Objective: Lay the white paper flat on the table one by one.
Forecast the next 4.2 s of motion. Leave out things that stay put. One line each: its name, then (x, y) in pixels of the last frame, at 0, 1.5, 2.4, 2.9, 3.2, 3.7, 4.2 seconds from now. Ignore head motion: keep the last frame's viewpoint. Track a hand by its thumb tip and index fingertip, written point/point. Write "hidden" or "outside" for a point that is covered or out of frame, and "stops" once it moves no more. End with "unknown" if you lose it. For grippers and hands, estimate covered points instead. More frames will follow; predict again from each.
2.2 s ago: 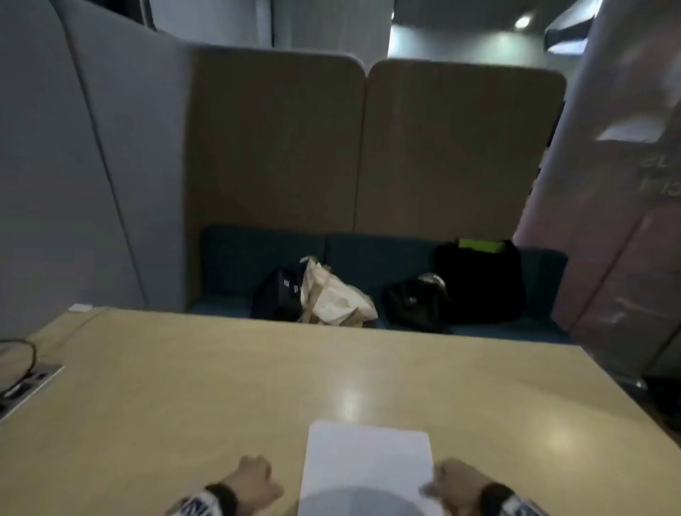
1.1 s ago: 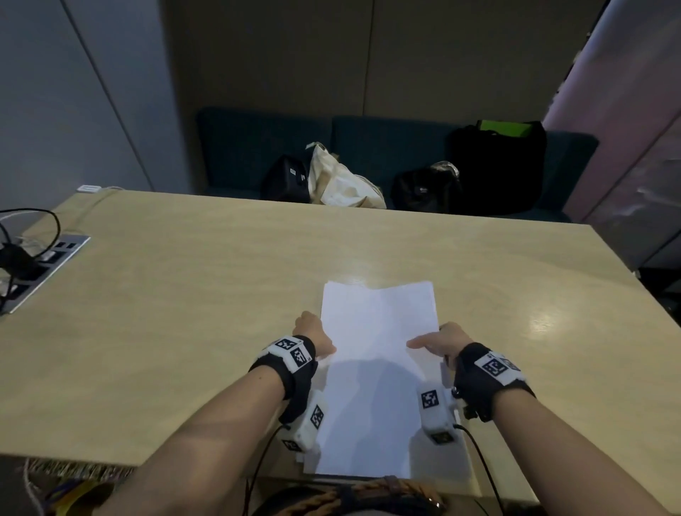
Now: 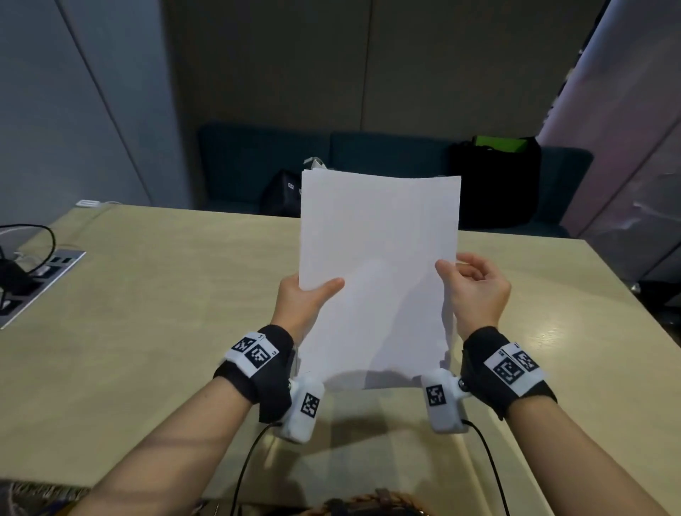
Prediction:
stack of white paper: (378, 279) (395, 300) (458, 296) (455, 297) (456, 290) (467, 286) (470, 282)
white paper sheet: hidden (505, 300) (582, 307) (580, 294) (577, 290) stops
left hand: (342, 280)/(337, 273) (357, 275)/(351, 280) (428, 267)/(427, 278) (426, 267)/(420, 276) (428, 259)/(424, 266) (441, 254)/(438, 260) (443, 253)/(443, 258)
right hand: (441, 261)/(452, 257) (571, 273)/(568, 269) (533, 320)/(544, 299) (536, 303)/(542, 286) (540, 295)/(546, 284) (549, 301)/(548, 291) (548, 272)/(543, 277)

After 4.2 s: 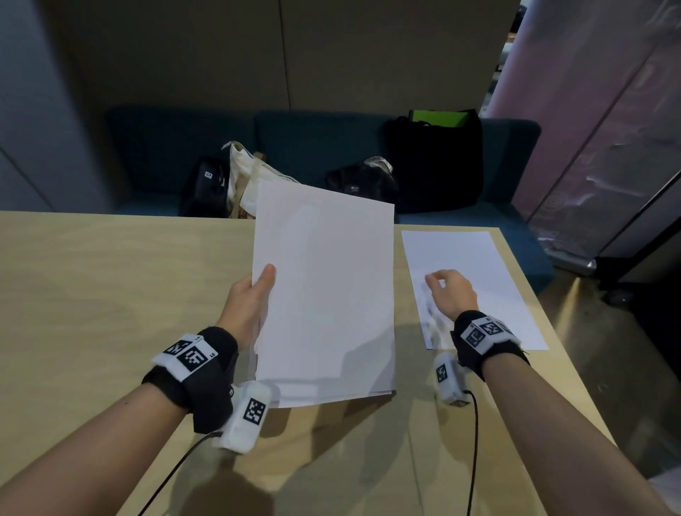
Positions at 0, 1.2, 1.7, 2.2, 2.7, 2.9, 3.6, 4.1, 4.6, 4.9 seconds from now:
stack of white paper: (325, 294) (215, 298) (216, 296) (227, 307) (229, 307) (225, 308) (223, 303) (159, 308) (60, 322) (36, 326)
white paper sheet: hidden (351, 302) (346, 293) (359, 284) stops
white paper sheet: hidden hidden hidden hidden hidden hidden hidden (173, 289) (132, 284) (183, 291)
left hand: (274, 265)/(285, 269) (151, 273)/(170, 277) (151, 269)/(170, 276) (164, 278)/(182, 290) (168, 277)/(182, 290) (163, 279)/(179, 288) (162, 276)/(177, 280) (100, 289)/(120, 289) (35, 286)/(60, 283) outside/(18, 286)
right hand: (427, 275)/(427, 278) (387, 300)/(381, 289) (325, 317)/(334, 297) (338, 322)/(352, 297) (330, 320)/(344, 297) (329, 318)/(342, 296) (304, 271)/(302, 289) (243, 271)/(249, 270) (211, 266)/(203, 281) (241, 271)/(245, 263)

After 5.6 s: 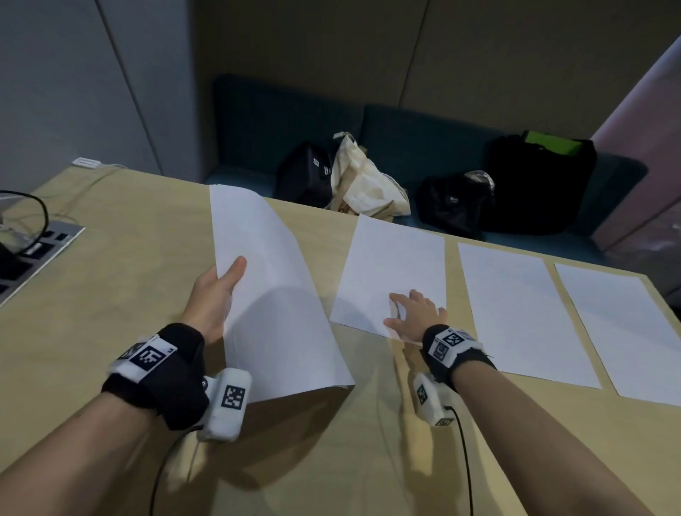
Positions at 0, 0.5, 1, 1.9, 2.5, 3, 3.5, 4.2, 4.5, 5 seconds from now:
stack of white paper: (271, 298) (283, 305) (283, 299) (275, 272) (158, 277) (148, 266) (169, 271) (172, 268) (180, 258) (207, 260)
white paper sheet: (392, 279) (402, 285) (405, 287) (414, 282) stops
white paper sheet: hidden hidden hidden hidden (285, 257) (293, 267) (300, 263) (298, 246) stops
left hand: (245, 258)/(253, 256) (257, 264)/(265, 261) (261, 258)/(271, 256) (211, 239)/(225, 251) (114, 241)/(146, 248) (93, 228)/(126, 234) (109, 233)/(140, 237) (118, 227)/(148, 230) (121, 212)/(156, 217) (138, 227)/(156, 229)
right hand: (387, 318)/(392, 295) (400, 334)/(405, 306) (403, 330)/(408, 305) (355, 274)/(356, 264) (352, 266)/(347, 254) (332, 279)/(335, 275) (302, 305)/(306, 280) (292, 296)/(298, 273) (266, 271)/(269, 291) (287, 265)/(292, 260)

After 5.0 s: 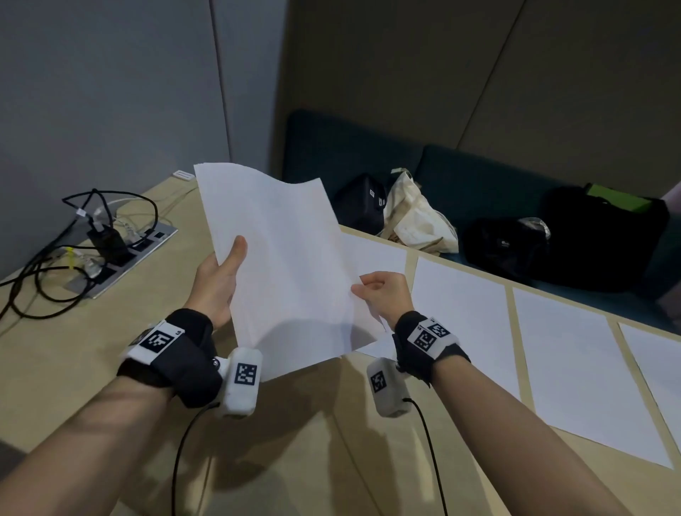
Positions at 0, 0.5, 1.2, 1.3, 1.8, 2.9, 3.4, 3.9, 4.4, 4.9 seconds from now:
stack of white paper: (287, 271) (239, 293) (154, 291) (152, 290) (158, 262) (160, 274) (232, 279) (288, 292) (316, 283) (318, 285)
white paper sheet: hidden (305, 235) (194, 220) (194, 218) (196, 203) (99, 311) stops
white paper sheet: hidden hidden hidden hidden hidden hidden hidden (209, 253) (214, 317) (173, 395)
left hand: (243, 236)/(251, 239) (190, 255)/(208, 259) (113, 251)/(133, 249) (107, 250)/(130, 249) (86, 226)/(116, 227) (107, 234)/(134, 234) (158, 270)/(178, 266) (199, 284)/(213, 284) (165, 301)/(161, 307) (105, 373)/(86, 360)
right hand: (352, 286)/(357, 282) (369, 263)/(372, 255) (266, 280)/(281, 267) (258, 286)/(279, 272) (254, 291)/(252, 285) (238, 254)/(231, 282) (296, 271)/(302, 278) (344, 293)/(345, 299) (361, 300)/(361, 295) (361, 303)/(362, 299)

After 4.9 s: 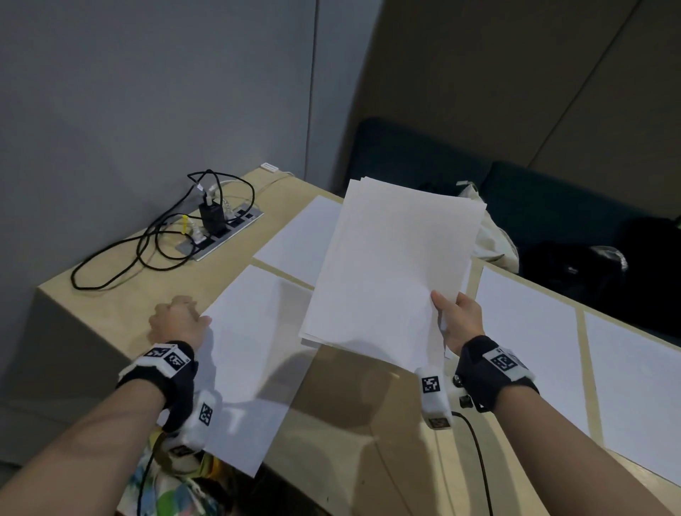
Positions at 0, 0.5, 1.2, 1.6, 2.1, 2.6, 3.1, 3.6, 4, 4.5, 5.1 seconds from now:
stack of white paper: (392, 275) (399, 273) (411, 274) (419, 281) (432, 280) (431, 283) (412, 287) (413, 287) (419, 297) (431, 307) (489, 356)
white paper sheet: (305, 240) (305, 240) (305, 240) (315, 222) (318, 222) (320, 237) stops
white paper sheet: (245, 356) (221, 351) (225, 348) (231, 358) (231, 358) (231, 358) (230, 346) (232, 340) (233, 343) (229, 335) (229, 335)
left hand: (207, 321)/(192, 308) (272, 353)/(255, 305) (302, 318)/(289, 286) (314, 288)/(314, 268) (319, 281)/(315, 261) (316, 282)/(311, 262) (301, 328)/(282, 285) (300, 333)/(284, 296) (298, 340)/(282, 299) (347, 292)/(342, 288) (409, 339)/(396, 333)
right hand: (433, 296)/(432, 294) (435, 294)/(436, 294) (448, 296)/(450, 294) (455, 301)/(456, 301) (465, 301)/(466, 303) (465, 304)/(464, 305) (447, 307)/(448, 306) (449, 311)/(449, 311) (456, 320)/(456, 318) (472, 335)/(468, 334) (537, 387)/(530, 381)

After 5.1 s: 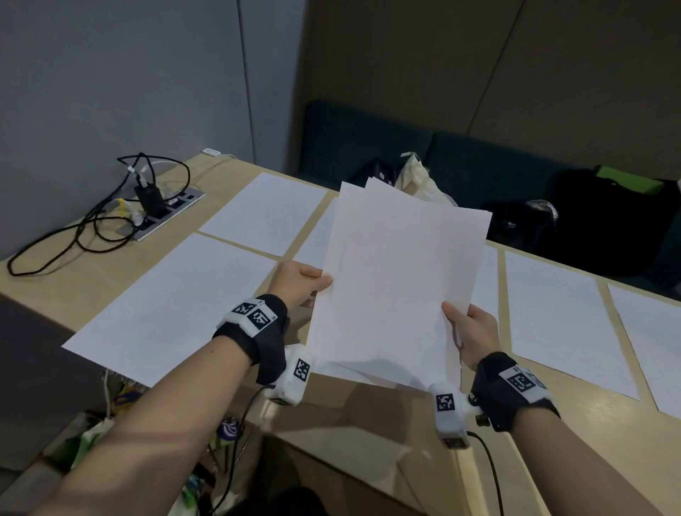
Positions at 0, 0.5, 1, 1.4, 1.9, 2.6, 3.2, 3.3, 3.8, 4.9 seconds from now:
stack of white paper: (402, 285) (448, 310) (445, 317) (452, 327) (460, 329) (450, 337) (484, 376) (491, 382) (499, 383) (585, 412)
white paper sheet: hidden (306, 363) (302, 371) (298, 370) (294, 369) (293, 359) stops
white paper sheet: hidden hidden hidden hidden hidden hidden hidden hidden (421, 476) (440, 425)
left hand: (330, 278)/(322, 277) (267, 335)/(250, 331) (345, 375)/(334, 326) (334, 382)/(322, 328) (332, 384)/(323, 328) (370, 318)/(364, 314) (425, 349)/(419, 335) (433, 352)/(426, 342) (429, 364)/(424, 365) (448, 437)/(439, 372)
right hand: (443, 306)/(441, 304) (485, 335)/(486, 332) (482, 344)/(483, 340) (491, 358)/(491, 354) (498, 359)/(498, 356) (497, 359)/(492, 358) (537, 396)/(531, 389) (544, 403)/(538, 396) (565, 411)/(554, 401) (640, 446)/(634, 437)

